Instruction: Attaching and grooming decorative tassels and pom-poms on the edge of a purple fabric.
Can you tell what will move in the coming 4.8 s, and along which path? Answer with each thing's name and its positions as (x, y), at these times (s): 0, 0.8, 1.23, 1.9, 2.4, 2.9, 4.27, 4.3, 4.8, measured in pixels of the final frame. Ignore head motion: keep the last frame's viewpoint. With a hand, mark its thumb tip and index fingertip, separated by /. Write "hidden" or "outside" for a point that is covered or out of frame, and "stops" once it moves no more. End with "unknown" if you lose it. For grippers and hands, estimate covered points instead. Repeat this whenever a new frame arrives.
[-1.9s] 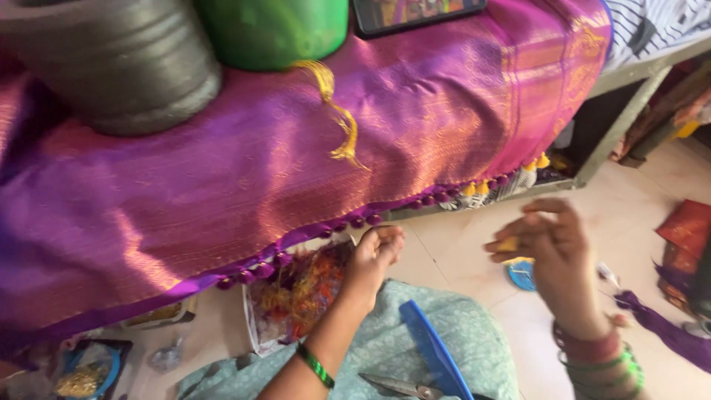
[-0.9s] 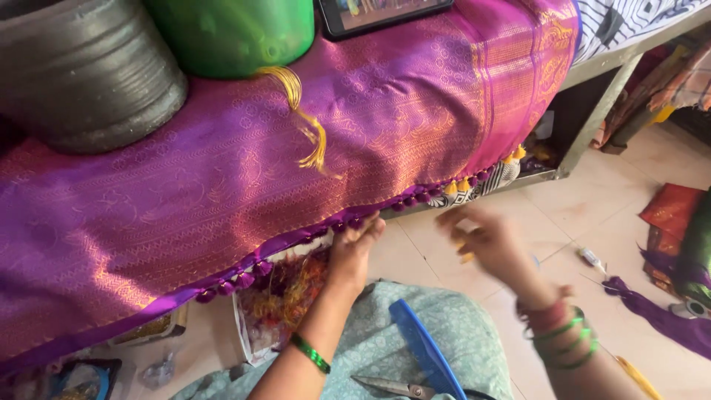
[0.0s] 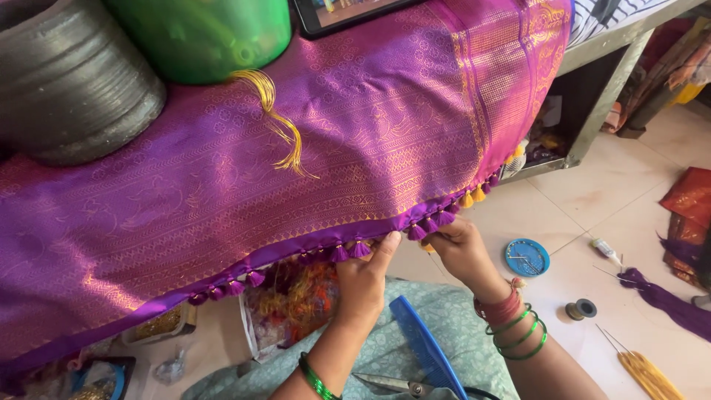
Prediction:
yellow thread bundle with needle: (429, 248) (405, 245) (391, 254) (397, 261) (403, 246) (403, 243) (449, 160) (452, 159) (486, 279)
left hand: (394, 237)/(392, 229) (391, 227)/(397, 229) (394, 224)/(395, 235) (388, 213)/(391, 205) (396, 213)/(399, 207) (399, 213)/(402, 212) (388, 211)/(400, 206) (388, 211)/(401, 207) (404, 244)/(408, 236)
right hand: (426, 234)/(418, 230) (407, 230)/(404, 222) (446, 208)/(448, 202) (414, 205)/(417, 204) (434, 185)/(437, 188) (437, 197)/(442, 195) (576, 62)/(589, 57) (580, 61)/(583, 62) (625, 299)/(591, 322)

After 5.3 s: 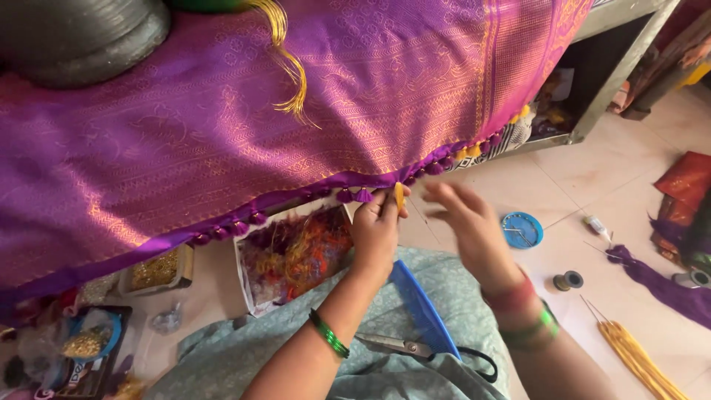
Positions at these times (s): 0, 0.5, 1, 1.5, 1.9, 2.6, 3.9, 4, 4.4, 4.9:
yellow thread bundle with needle: (400, 197) (405, 219) (392, 222) (392, 220) (379, 199) (379, 191) (388, 199) (379, 224) (387, 211) (391, 189)
blue plastic comb: (424, 309) (424, 309) (424, 309) (424, 309) (424, 309) (467, 175) (449, 196) (454, 196) (463, 230) (373, 306)
left hand: (396, 193)/(409, 193) (386, 186)/(393, 186) (385, 193)/(386, 190) (393, 157)/(394, 170) (377, 147)/(379, 163) (388, 162)/(393, 168) (386, 170)/(390, 169) (385, 170)/(388, 170) (385, 172)/(390, 178) (393, 195)/(402, 197)
right hand: (447, 189)/(429, 184) (404, 187)/(393, 192) (392, 165)/(380, 169) (397, 163)/(390, 166) (399, 250)/(400, 237) (440, 204)/(409, 191) (430, 204)/(405, 208) (426, 201)/(402, 206) (439, 251)/(422, 258) (413, 198)/(404, 189)

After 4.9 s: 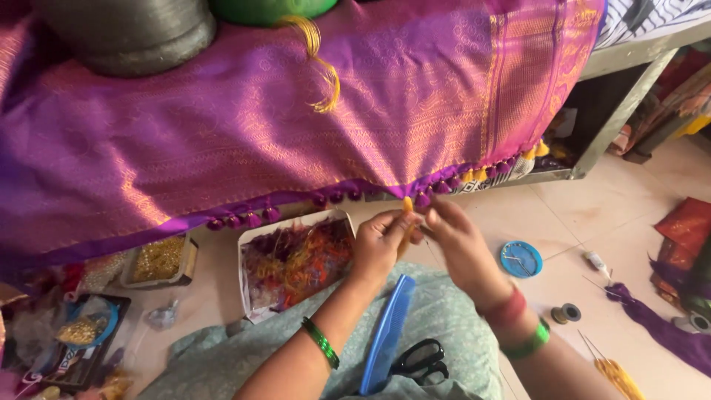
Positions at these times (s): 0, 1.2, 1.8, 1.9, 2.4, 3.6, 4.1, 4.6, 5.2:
yellow thread bundle with needle: (408, 211) (405, 238) (398, 234) (395, 230) (406, 235) (424, 228) (415, 215) (422, 208) (407, 225)
thin gold thread strand: hidden hidden hidden hidden hidden hidden (352, 126) (425, 216) (520, 189)
left hand: (409, 217)/(417, 219) (403, 208)/(403, 205) (401, 196)/(409, 196) (402, 201)/(408, 200) (408, 194)/(414, 194) (421, 195)/(423, 191) (419, 196)/(424, 193) (417, 192)/(422, 194) (404, 187)/(408, 186)
right hand: (429, 222)/(420, 212) (413, 190)/(402, 189) (413, 187)/(401, 185) (409, 184)/(402, 186) (415, 206)/(405, 201) (453, 190)/(440, 188) (368, 131)/(362, 124) (430, 225)/(428, 221) (670, 201)/(669, 207)

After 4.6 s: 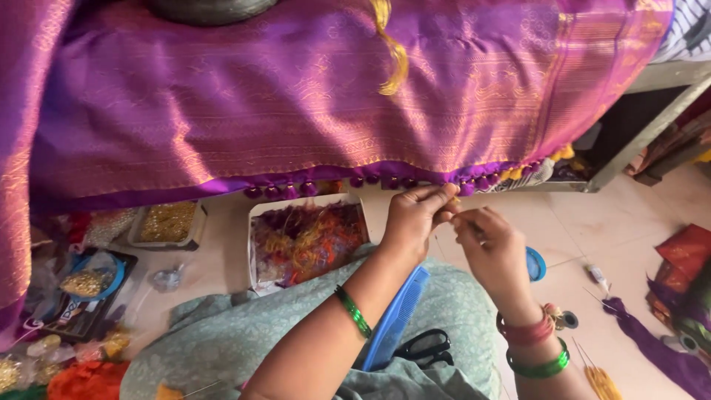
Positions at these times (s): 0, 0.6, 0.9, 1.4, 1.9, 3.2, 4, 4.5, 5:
yellow thread bundle with needle: (453, 204) (436, 220) (452, 210) (443, 234) (434, 225) (441, 202) (424, 226) (426, 195) (437, 196)
thin gold thread strand: (455, 213) (563, 198) (463, 206) (459, 211) (482, 203) (429, 189) (440, 188) (420, 184) (443, 186)
left hand: (450, 188)/(454, 190) (439, 181)/(443, 181) (455, 195)/(462, 195) (450, 196)/(459, 191) (454, 188)/(456, 195) (442, 193)/(448, 194) (437, 193)/(439, 194) (430, 193)/(428, 193) (436, 192)/(438, 195)
right hand: (461, 224)/(459, 218) outside (498, 225)/(483, 198) (465, 241)/(463, 198) (531, 221)/(528, 188) (442, 185)/(428, 178) (454, 194)/(448, 180) (431, 183)/(419, 174) (449, 190)/(443, 176)

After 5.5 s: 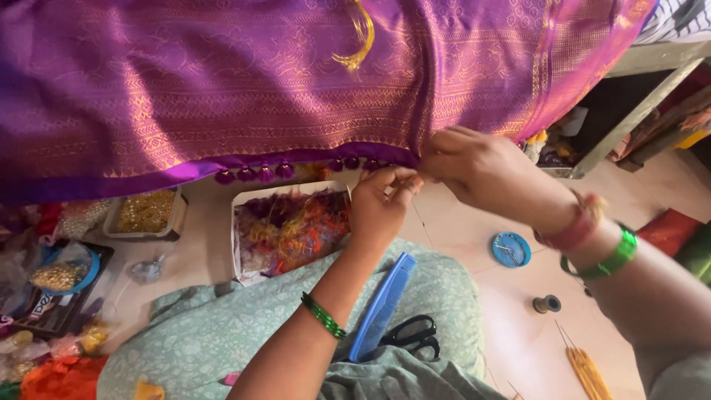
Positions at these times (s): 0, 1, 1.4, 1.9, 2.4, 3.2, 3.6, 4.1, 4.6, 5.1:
yellow thread bundle with needle: (425, 181) (438, 177) (425, 213) hidden hidden hidden (430, 209) (432, 215) (433, 221) (443, 189)
thin gold thread strand: (420, 174) (433, 177) (432, 174) (426, 171) (439, 183) (427, 173) (430, 179) (425, 176) (442, 186) (450, 178)
left hand: (420, 181)/(422, 179) (433, 185)/(424, 183) (427, 173)/(424, 191) (428, 178)/(424, 182) (437, 186)/(434, 180) (426, 182)/(424, 179) (423, 183)/(424, 185) (422, 182)/(421, 184) (436, 188)/(435, 188) (452, 201)/(451, 195)
right hand: (435, 182)/(423, 172) (445, 174)/(440, 173) (440, 171)/(435, 172) (434, 174)/(432, 172) (454, 187)/(447, 179) (438, 182)/(431, 171) (444, 187)/(439, 174) (435, 183)/(428, 172) (449, 189)/(447, 174) (471, 166)/(475, 162)

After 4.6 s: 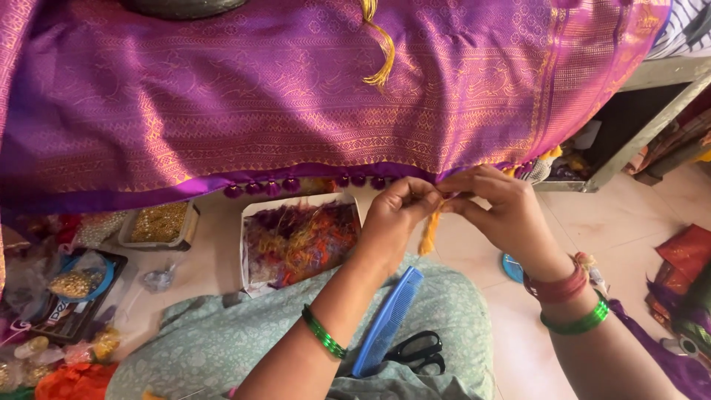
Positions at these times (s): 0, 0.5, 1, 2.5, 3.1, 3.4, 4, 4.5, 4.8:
yellow thread bundle with needle: (430, 231) (442, 199) (430, 215) stops
thin gold thread strand: (441, 196) (449, 188) (449, 194) (430, 178) (439, 175) (425, 172) (437, 186) (439, 182) (427, 175)
left hand: (436, 198)/(435, 197) (452, 211)/(451, 205) (438, 191)/(461, 169) (423, 167)/(417, 171) (433, 175)/(429, 174) (423, 175)/(421, 178) (437, 189)/(433, 184) (416, 166)/(413, 169) (407, 166)/(403, 173)
right hand: (448, 199)/(446, 183) (470, 175)/(474, 172) (455, 201)/(450, 189) (453, 189)/(441, 181) (458, 171)/(459, 143) (442, 177)/(435, 164) (445, 198)/(442, 179) (463, 181)/(468, 181) (459, 186)/(461, 184)

